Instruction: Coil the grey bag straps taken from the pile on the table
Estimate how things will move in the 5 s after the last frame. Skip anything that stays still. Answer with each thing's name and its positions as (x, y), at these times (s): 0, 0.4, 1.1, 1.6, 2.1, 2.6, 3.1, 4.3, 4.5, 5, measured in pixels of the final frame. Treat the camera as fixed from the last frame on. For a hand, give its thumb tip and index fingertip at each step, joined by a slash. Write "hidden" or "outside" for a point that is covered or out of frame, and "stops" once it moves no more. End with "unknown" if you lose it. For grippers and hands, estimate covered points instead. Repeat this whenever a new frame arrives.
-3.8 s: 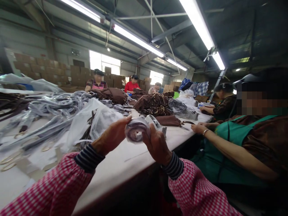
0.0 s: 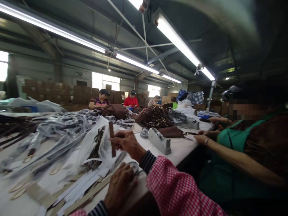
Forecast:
grey plastic-sleeved bag strap: (133, 167) (138, 153) (144, 158) (144, 161) (142, 161) (145, 157) (147, 164) (144, 165) (144, 169) (142, 163)
brown cardboard strip: (112, 139) (162, 169) (154, 166) (153, 171) (153, 164) (148, 155) (148, 161) hidden hidden hidden
left hand: (139, 173)/(137, 170) (139, 145)/(138, 154) (147, 152)/(145, 159) (146, 153)/(145, 160) (145, 154)/(144, 159) (146, 159)/(142, 163) (147, 175)/(148, 176) (146, 174)/(147, 174) (146, 173)/(148, 171) (146, 164)/(144, 167)
right hand: (109, 139)/(113, 141) (157, 166)/(163, 173) (148, 159)/(148, 163) (154, 175)/(149, 160) (154, 166)/(145, 159) (152, 159)/(151, 161) (149, 172)/(145, 164) (147, 168)/(146, 170) (147, 167)/(147, 170) (144, 162)/(146, 162)

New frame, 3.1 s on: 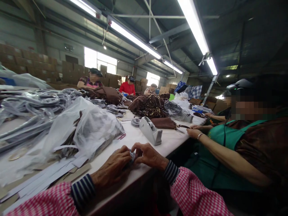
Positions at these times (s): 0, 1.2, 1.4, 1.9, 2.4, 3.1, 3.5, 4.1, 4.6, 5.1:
grey plastic-sleeved bag strap: (132, 157) (129, 157) (129, 161) (127, 154) (121, 144) (124, 143) (126, 142) (125, 139) (120, 134) (122, 135)
brown cardboard strip: (134, 154) hidden hidden hidden (123, 142) (126, 142) (128, 141) (126, 139) (120, 133) (124, 134)
left hand: (131, 169)/(132, 170) (130, 166)/(131, 166) (130, 166)/(133, 164) (131, 157)/(129, 159) (127, 143)/(123, 149) unknown
right hand: (134, 164)/(131, 155) (131, 161)/(131, 163) (132, 160)/(131, 163) (130, 154)/(132, 154) (133, 153)/(126, 142) (133, 162)/(129, 139) (153, 130)/(150, 127) (158, 126)/(159, 128) (161, 135)/(163, 137) (138, 136)/(142, 140)

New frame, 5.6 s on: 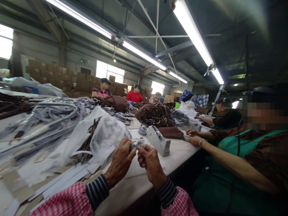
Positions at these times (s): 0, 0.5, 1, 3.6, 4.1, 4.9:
grey plastic-sleeved bag strap: (135, 146) (135, 152) (140, 157) hidden hidden hidden
grey plastic-sleeved bag strap: hidden hidden hidden (192, 121) outside (187, 202)
left hand: (136, 145)/(135, 151) (137, 144)/(134, 155) (144, 160)/(140, 164) unknown
right hand: (137, 146)/(141, 152) (141, 151)/(144, 157) (145, 158)/(140, 156) (220, 120)/(210, 110) unknown

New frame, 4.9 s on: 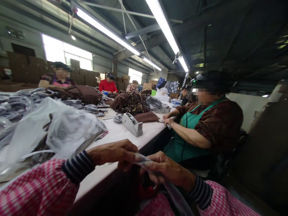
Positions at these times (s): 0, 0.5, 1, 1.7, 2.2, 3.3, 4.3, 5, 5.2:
grey plastic-sleeved bag strap: (143, 160) (130, 142) (125, 137) (120, 132) (125, 131) (152, 183) (143, 160) (140, 146) (137, 145)
left hand: (143, 161)/(135, 170) (126, 142)/(124, 151) (112, 136)/(108, 144) (114, 132)/(112, 140) (113, 133)/(111, 135) (151, 182)/(144, 197) (140, 160)/(135, 171) (136, 143)/(130, 153) (136, 144)/(128, 154)
right hand: (145, 163)/(141, 174) (134, 141)/(144, 145) (135, 141)/(139, 143) (123, 142)/(125, 138) (134, 138)/(136, 140) (182, 188)/(179, 186) (149, 159)/(154, 162) (147, 144)/(155, 149) (140, 144)/(148, 149)

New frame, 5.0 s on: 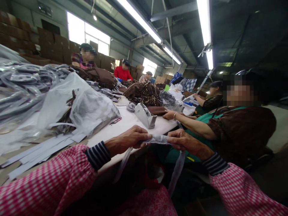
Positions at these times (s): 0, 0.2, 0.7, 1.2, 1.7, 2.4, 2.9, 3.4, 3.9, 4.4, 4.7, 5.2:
grey plastic-sleeved bag strap: (159, 139) (157, 138) (158, 131) (157, 130) (167, 142) (168, 134) (171, 140) (145, 142) (159, 150) (153, 115) (154, 110) (152, 130)
left hand: (158, 136)/(148, 145) (158, 137)/(147, 145) (152, 134)/(146, 142) (149, 137)/(147, 145) (154, 148)/(146, 154) (153, 136)/(146, 144) (164, 161)/(163, 175) (153, 130)/(151, 133) (159, 157)/(147, 164) (151, 106)/(158, 115) (166, 100)/(168, 106) (154, 136)/(147, 138)
right hand: (167, 139)/(173, 146) (161, 137)/(167, 145) (166, 129)/(174, 135) (166, 128)/(175, 133) (183, 137)/(189, 141) (188, 137)/(183, 134) (183, 125)/(179, 124) (145, 171)/(141, 177) (168, 148)/(164, 144) (150, 140)/(145, 140) (151, 137)/(144, 139) (180, 146)/(171, 146)

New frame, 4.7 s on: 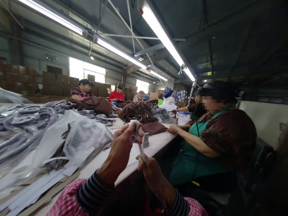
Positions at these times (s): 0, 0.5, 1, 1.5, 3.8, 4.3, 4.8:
grey plastic-sleeved bag strap: (136, 131) (137, 150) (127, 140) (123, 170) (121, 172) (116, 168) (101, 174)
left hand: (138, 124)/(143, 127) (139, 155)/(134, 158) (126, 125)/(131, 136) (129, 179)/(122, 186) unknown
right hand: (139, 157)/(135, 160) (161, 160)/(155, 163) (126, 161)/(123, 162) (141, 170)/(138, 156) (124, 165)/(122, 166) (124, 169)/(118, 166) (114, 166)/(108, 167)

